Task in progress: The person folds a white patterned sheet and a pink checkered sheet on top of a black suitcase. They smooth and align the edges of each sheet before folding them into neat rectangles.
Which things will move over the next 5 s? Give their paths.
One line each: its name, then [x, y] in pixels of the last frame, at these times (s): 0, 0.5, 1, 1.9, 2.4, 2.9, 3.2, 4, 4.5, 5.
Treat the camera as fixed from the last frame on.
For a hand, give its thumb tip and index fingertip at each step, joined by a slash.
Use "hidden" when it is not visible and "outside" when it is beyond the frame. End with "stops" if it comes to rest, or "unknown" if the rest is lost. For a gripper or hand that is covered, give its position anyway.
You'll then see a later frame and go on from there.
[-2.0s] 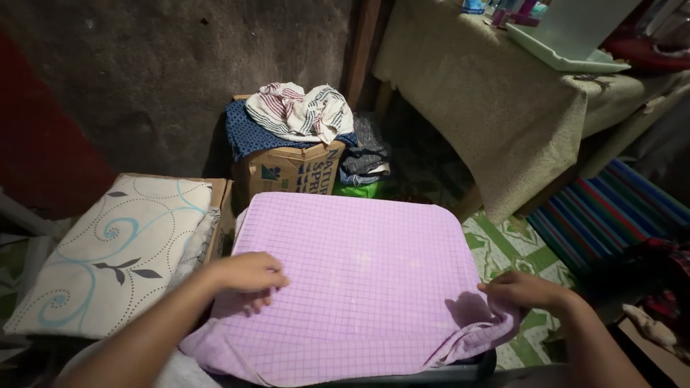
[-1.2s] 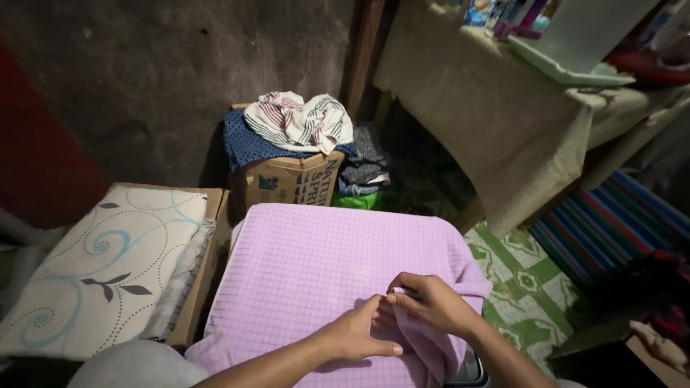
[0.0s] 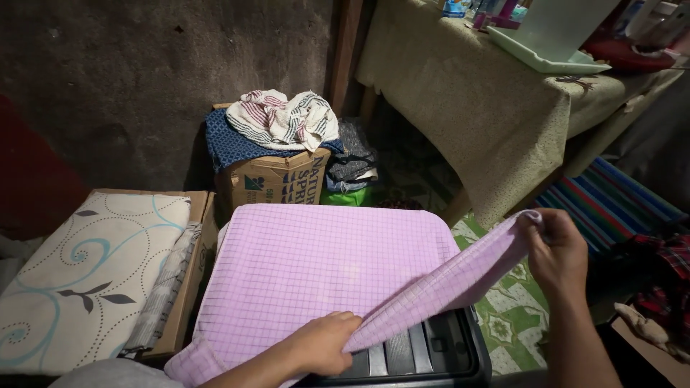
pink checkered sheet: [336, 287] [339, 279] [338, 280] [342, 274] [342, 274] [346, 267] [346, 272] [338, 286] [342, 288] [343, 288]
left hand: [349, 360]/[356, 332] [296, 318]/[308, 303] [233, 323]/[253, 314] [201, 269]/[201, 246] [207, 284]/[222, 268] [187, 277]/[212, 249] [190, 302]/[215, 279] [194, 286]/[181, 274] [205, 296]/[207, 264] [231, 308]/[247, 272]
right hand: [525, 221]/[526, 217] [518, 198]/[526, 201] [536, 231]/[536, 232] [505, 277]/[495, 273] [506, 270]/[499, 268] [511, 263]/[507, 265] [509, 301]/[509, 298] [499, 314]/[495, 312] [492, 298]/[482, 295] [504, 328]/[492, 331]

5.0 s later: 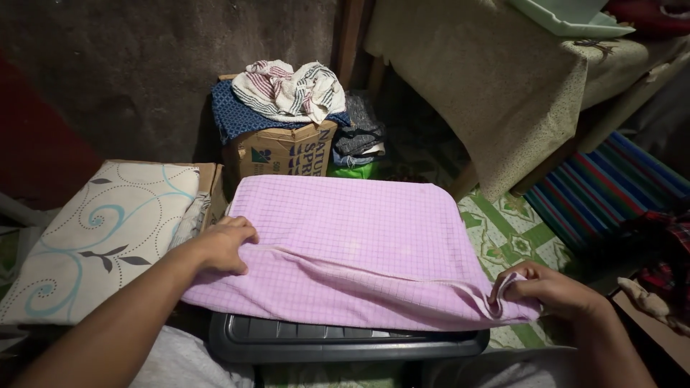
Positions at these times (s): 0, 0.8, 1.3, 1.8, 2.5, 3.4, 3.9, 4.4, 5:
pink checkered sheet: [349, 257] [339, 262] [341, 264] [339, 262] [335, 262] [341, 267] [338, 260] [343, 262] [344, 264]
left hand: [241, 274]/[256, 241] [190, 306]/[201, 301] [198, 300]/[203, 296] [195, 299]/[197, 295] [199, 312]/[204, 300] [199, 303]/[208, 299] stops
right hand: [506, 295]/[495, 298] [492, 332]/[483, 333] [493, 299]/[492, 306] [484, 259]/[480, 259] [484, 267]/[487, 262] [482, 267]/[480, 280] [478, 264]/[473, 278] [499, 262]/[497, 270] [486, 273]/[487, 266]

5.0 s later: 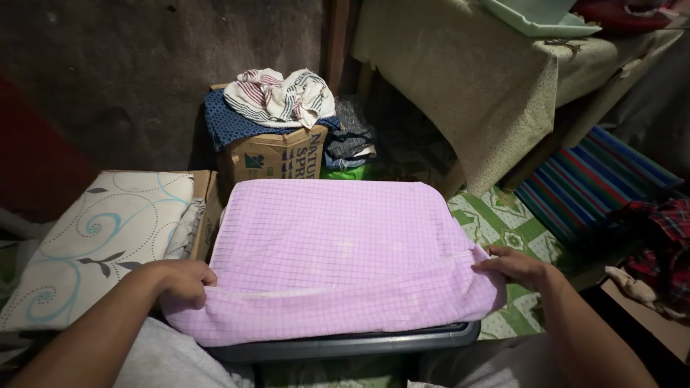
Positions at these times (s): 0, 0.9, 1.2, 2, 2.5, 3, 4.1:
left hand: [197, 305]/[203, 300] [190, 265]/[198, 261] [188, 252]/[190, 241] [200, 259]/[196, 241] [189, 262]/[211, 251] [185, 277]/[211, 246] [209, 274]/[219, 229]
right hand: [475, 266]/[476, 259] [486, 266]/[484, 260] [488, 265]/[486, 261] [482, 265]/[490, 265] [480, 266]/[488, 266] [481, 268]/[484, 270] [481, 263]/[485, 263]

